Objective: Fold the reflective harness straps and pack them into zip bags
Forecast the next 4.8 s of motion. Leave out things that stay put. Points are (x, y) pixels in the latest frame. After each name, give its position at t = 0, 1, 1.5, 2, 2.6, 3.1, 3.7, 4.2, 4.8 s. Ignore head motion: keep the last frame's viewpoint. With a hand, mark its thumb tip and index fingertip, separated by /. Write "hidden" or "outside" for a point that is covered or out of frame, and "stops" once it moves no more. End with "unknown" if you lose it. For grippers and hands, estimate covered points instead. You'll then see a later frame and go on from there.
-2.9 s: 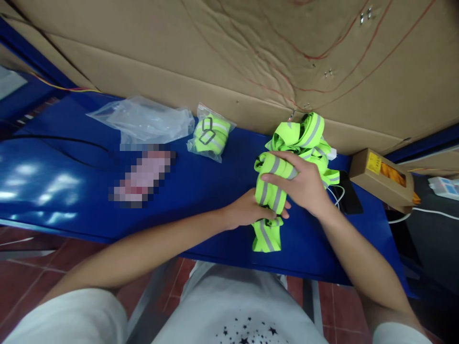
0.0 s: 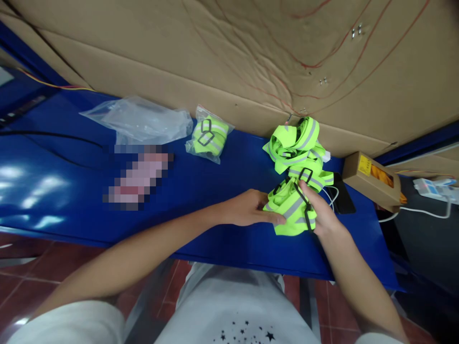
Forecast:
neon green reflective harness: (290, 207) (284, 193) (279, 199) (275, 196) (279, 189) (285, 187) (285, 189) (286, 206) (278, 204)
clear zip bag: hidden hidden hidden hidden (140, 121) (224, 191) (238, 189) (241, 188) (235, 191)
left hand: (286, 224)/(273, 211) (286, 215)/(285, 185) (287, 214)/(285, 188) (277, 187)/(253, 198) (134, 100)/(113, 114) (264, 228)/(269, 211) (256, 213)/(272, 170) (265, 215)/(287, 184) (267, 218)/(281, 175)
right hand: (297, 182)/(281, 191) (295, 187)/(286, 179) (295, 193)/(274, 181) (284, 188)/(272, 190) (288, 184)/(276, 181) (293, 179)/(284, 173) (291, 179)/(282, 178) (286, 193)/(274, 187) (279, 196)/(271, 183)

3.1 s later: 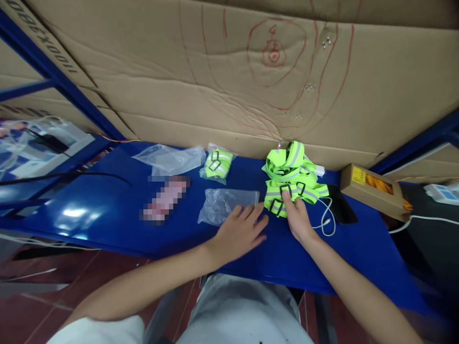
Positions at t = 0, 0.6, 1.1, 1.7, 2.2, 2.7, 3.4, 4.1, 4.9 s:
neon green reflective harness: (280, 199) (281, 201) (281, 215) (274, 214) (273, 215) (264, 209) (261, 207) (243, 228) (240, 222)
clear zip bag: (228, 205) (239, 203) (241, 202) (237, 205) (239, 206) (235, 202) (238, 205) (248, 226) (244, 217)
left hand: (263, 236)/(268, 221) (257, 224)/(266, 185) (265, 226)/(279, 196) (267, 229)/(273, 188) (266, 234)/(275, 197) (257, 231)/(275, 199) (265, 224)/(277, 194) (269, 232)/(276, 185) (250, 183)/(259, 194)
right hand: (284, 191)/(279, 187) (283, 191)/(278, 192) (278, 203)/(270, 200) (273, 207)/(267, 196) (268, 207)/(270, 202) (264, 212)/(268, 197) (261, 212)/(266, 203) (269, 229)/(253, 206) (270, 204)/(275, 211)

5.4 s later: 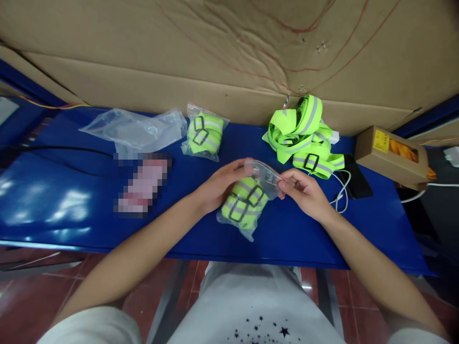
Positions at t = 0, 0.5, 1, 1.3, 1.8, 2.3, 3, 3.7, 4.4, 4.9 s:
neon green reflective harness: (244, 204) (243, 206) (240, 204) (242, 204) (242, 207) (243, 212) (247, 219) (250, 231) (251, 239) (251, 242)
clear zip bag: (247, 199) (246, 196) (245, 194) (246, 195) (246, 197) (246, 202) (250, 211) (255, 224) (257, 232) (258, 236)
left hand: (256, 168)/(259, 165) (257, 171)/(257, 172) (253, 167)/(255, 169) (253, 166)/(255, 167) (255, 167)/(256, 171) (259, 172)/(259, 177) (266, 180)/(267, 186) (271, 194)/(269, 198) (275, 204)/(267, 209) (274, 209)/(266, 214)
right hand: (279, 184)/(278, 184) (278, 186)/(280, 188) (280, 180)/(286, 189) (280, 182)/(281, 185) (278, 185)/(283, 186) (278, 188)/(281, 189) (274, 192)/(279, 192) (272, 196)/(276, 197) (271, 197)/(273, 199) (268, 198)/(272, 202)

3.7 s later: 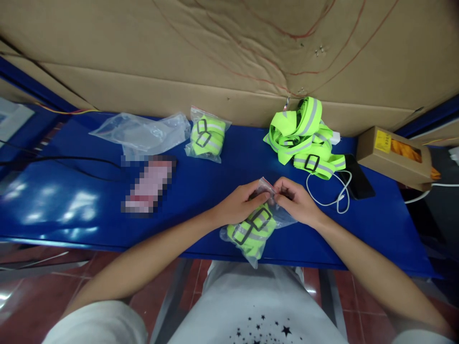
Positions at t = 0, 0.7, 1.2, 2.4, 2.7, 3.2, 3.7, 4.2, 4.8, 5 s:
neon green reflective harness: (252, 230) (253, 238) (252, 241) (234, 147) (236, 147) (235, 141) stops
clear zip bag: (256, 224) (259, 232) (259, 235) (236, 144) (237, 144) (236, 140) stops
neon green reflective harness: (304, 118) (304, 118) (304, 118) (304, 118) (304, 118) (304, 118) (307, 117) (339, 85) (265, 211) (273, 213)
left hand: (272, 194)/(270, 198) (275, 204)/(268, 209) (275, 209)/(267, 214) (238, 157)/(223, 127) (248, 173)/(249, 169) (253, 178)/(258, 173) (256, 187)/(261, 187) (254, 181)/(263, 177) (266, 210)/(269, 162) (273, 222)/(268, 160)
right hand: (273, 197)/(277, 197) (272, 197)/(274, 199) (269, 199)/(273, 202) (301, 172)/(302, 165) (271, 193)/(264, 192) (269, 200)/(261, 197) (297, 135)/(285, 117) (346, 97)/(343, 72) (282, 181)/(280, 181) (286, 185)/(277, 186)

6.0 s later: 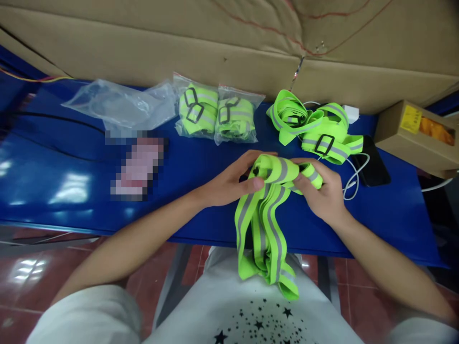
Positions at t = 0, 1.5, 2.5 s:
neon green reflective harness: (270, 205) (258, 214) (269, 199)
left hand: (265, 184)/(279, 157) (274, 192)/(261, 133) (271, 195)/(272, 156)
right hand: (291, 174)/(286, 167) (285, 178)/(282, 165) (320, 170)/(312, 144)

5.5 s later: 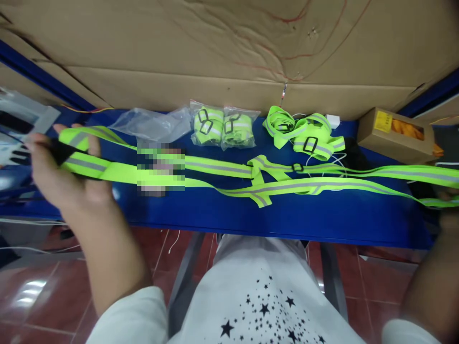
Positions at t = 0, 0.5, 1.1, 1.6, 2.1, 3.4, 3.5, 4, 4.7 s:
neon green reflective harness: (257, 182) (263, 181) (266, 181) (266, 182) (273, 183) (312, 88) (309, 77) (271, 68) (268, 83)
left hand: (42, 139)/(57, 129) (147, 151)/(141, 146) (231, 199)/(238, 187) (197, 182)/(198, 175) (218, 184)/(224, 168) (329, 58)/(303, 52) (319, 41)/(294, 49) (273, 32)/(281, 62) (281, 82)/(286, 79)

